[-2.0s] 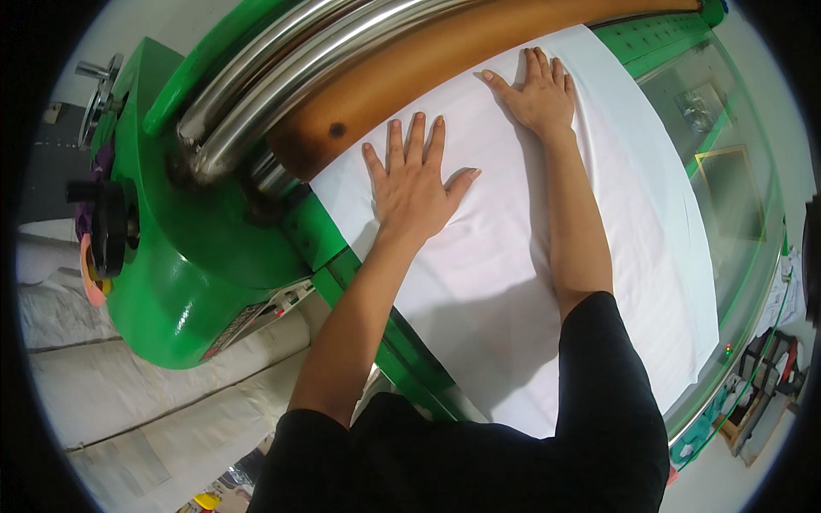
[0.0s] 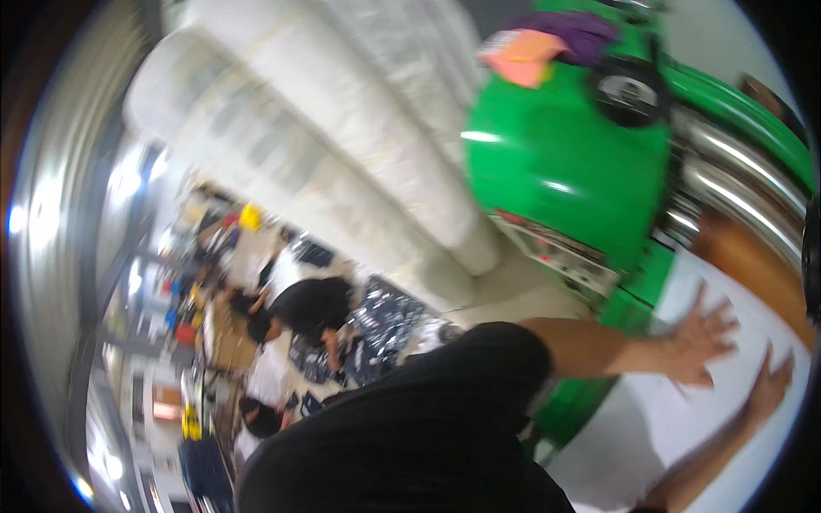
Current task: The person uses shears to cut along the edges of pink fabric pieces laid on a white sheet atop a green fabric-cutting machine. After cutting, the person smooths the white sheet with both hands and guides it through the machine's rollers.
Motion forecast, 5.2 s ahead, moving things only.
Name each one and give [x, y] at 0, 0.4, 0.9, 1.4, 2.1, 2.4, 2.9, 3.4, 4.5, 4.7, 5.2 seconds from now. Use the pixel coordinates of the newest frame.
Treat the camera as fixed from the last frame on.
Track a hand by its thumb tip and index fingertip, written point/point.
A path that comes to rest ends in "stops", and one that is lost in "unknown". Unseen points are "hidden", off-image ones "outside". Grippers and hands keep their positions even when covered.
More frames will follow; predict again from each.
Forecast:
white sheet layered over pink fabric: [699, 417] [692, 420] [686, 422] [684, 429] [681, 425] [680, 420] [684, 421] [671, 448] [655, 471] [655, 469] [664, 455]
left hand: [704, 386]/[731, 347] [689, 374]/[721, 331] [681, 375]/[717, 333] unknown

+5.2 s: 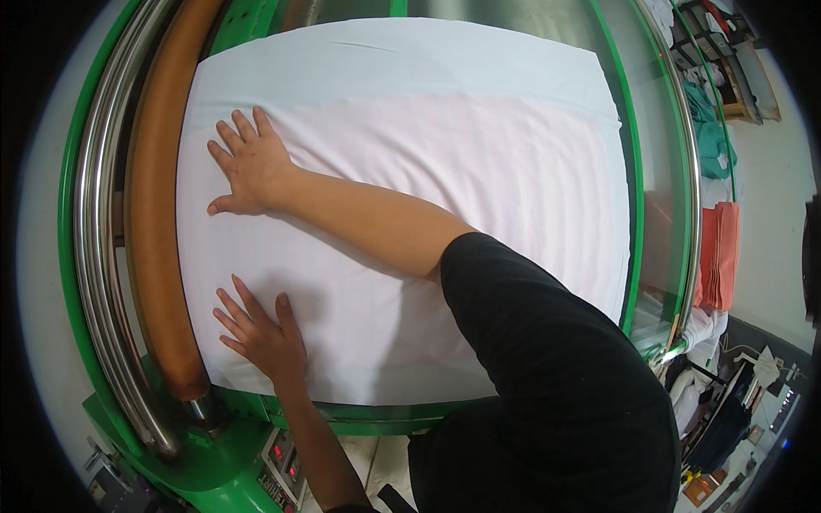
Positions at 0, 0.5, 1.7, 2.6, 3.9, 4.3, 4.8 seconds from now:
white sheet layered over pink fabric: [385, 221] [359, 233] [331, 245] [345, 230] [340, 246] [332, 245] [347, 235]

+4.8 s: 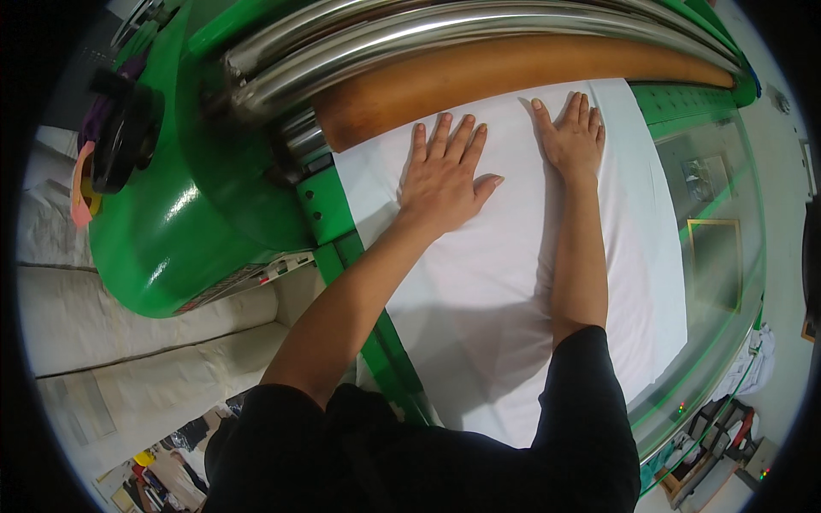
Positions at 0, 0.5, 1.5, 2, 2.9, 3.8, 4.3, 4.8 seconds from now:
right hand: [533, 105]/[580, 94] [521, 107]/[577, 90] [530, 117]/[576, 102] [528, 114]/[581, 100] [541, 145]/[589, 127] [548, 175]/[583, 146] [563, 196]/[608, 170] [561, 190]/[598, 161]

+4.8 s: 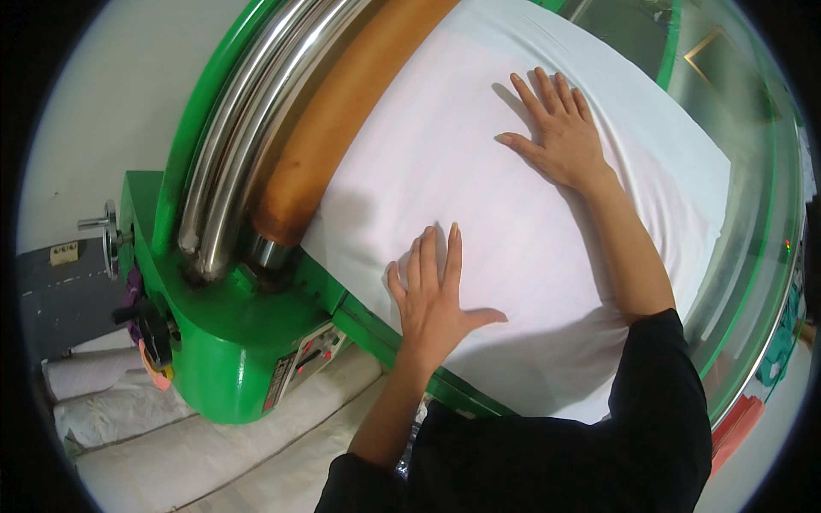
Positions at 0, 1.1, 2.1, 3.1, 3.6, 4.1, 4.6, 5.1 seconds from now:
white sheet layered over pink fabric: [516, 212] [545, 210] [522, 202] [496, 211] [498, 214] [506, 211] [521, 201] [515, 199]
left hand: [502, 310]/[444, 227] [452, 226]/[403, 182] [444, 220]/[401, 176] [460, 217]/[430, 173] [462, 215]/[433, 172] [449, 216]/[423, 174] [439, 214]/[414, 173] [435, 211]/[409, 171]
right hand: [504, 133]/[519, 78] [463, 142]/[484, 78] [460, 126]/[495, 67] [479, 114]/[498, 66] [481, 112]/[505, 61] [467, 112]/[501, 59] [458, 112]/[495, 61] [454, 108]/[490, 58]

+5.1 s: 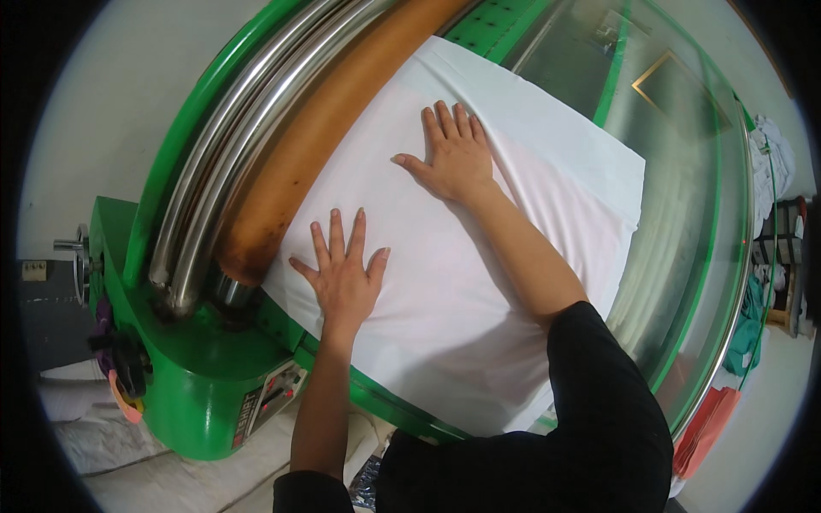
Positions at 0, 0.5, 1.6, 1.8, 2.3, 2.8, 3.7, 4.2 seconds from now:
white sheet layered over pink fabric: [455, 237] [443, 244] [449, 239] [459, 238] [464, 247] [469, 245] [437, 246] [428, 239]
left hand: [383, 252]/[358, 215] [388, 248]/[361, 211] [385, 256]/[357, 215] [407, 273]/[368, 228] [419, 304]/[383, 252] unknown
right hand: [399, 156]/[432, 107] [402, 155]/[434, 106] [393, 149]/[415, 104] [398, 158]/[421, 112] [510, 204]/[535, 158] [535, 307]/[566, 232] [423, 169]/[453, 118] [406, 154]/[437, 105]

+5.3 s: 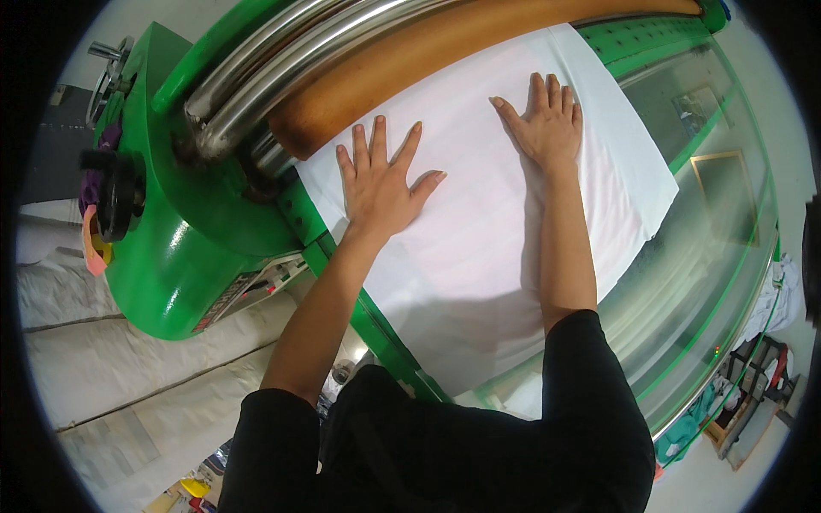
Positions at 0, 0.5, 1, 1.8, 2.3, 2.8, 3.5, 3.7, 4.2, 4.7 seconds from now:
white sheet layered over pink fabric: [488, 205] [484, 204] [483, 200] [478, 199] [474, 197] [477, 195] [477, 186] [478, 185] [477, 185] [463, 193]
left hand: [436, 175]/[416, 127] [434, 176]/[417, 128] [447, 138]/[413, 107] [456, 153]/[428, 109] [454, 151]/[429, 108] unknown
right hand: [495, 103]/[539, 74] [495, 100]/[527, 72] [489, 86]/[518, 60] [477, 81]/[524, 58] [472, 82]/[529, 55] [467, 76]/[521, 49] [464, 74]/[516, 46] unknown

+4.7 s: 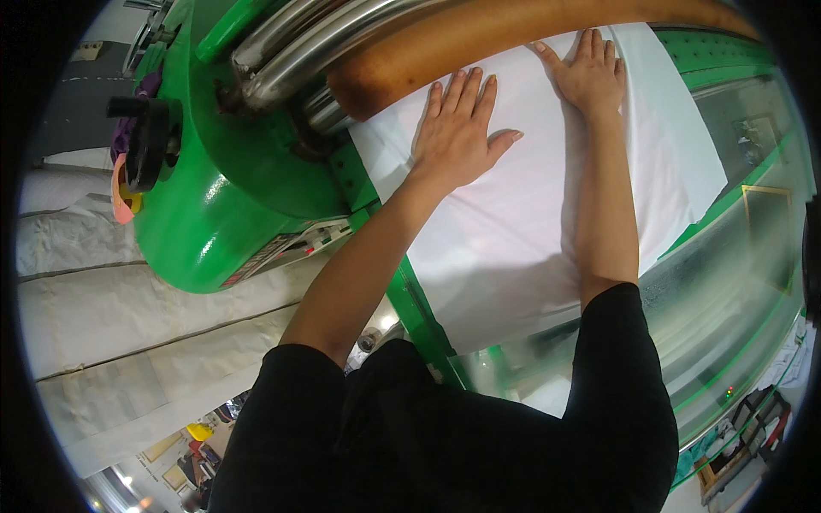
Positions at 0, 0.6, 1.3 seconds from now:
left hand: [515, 132]/[489, 79] [513, 160]/[499, 104] unknown
right hand: [533, 46]/[591, 25] [568, 81]/[615, 62] [573, 78]/[604, 57]

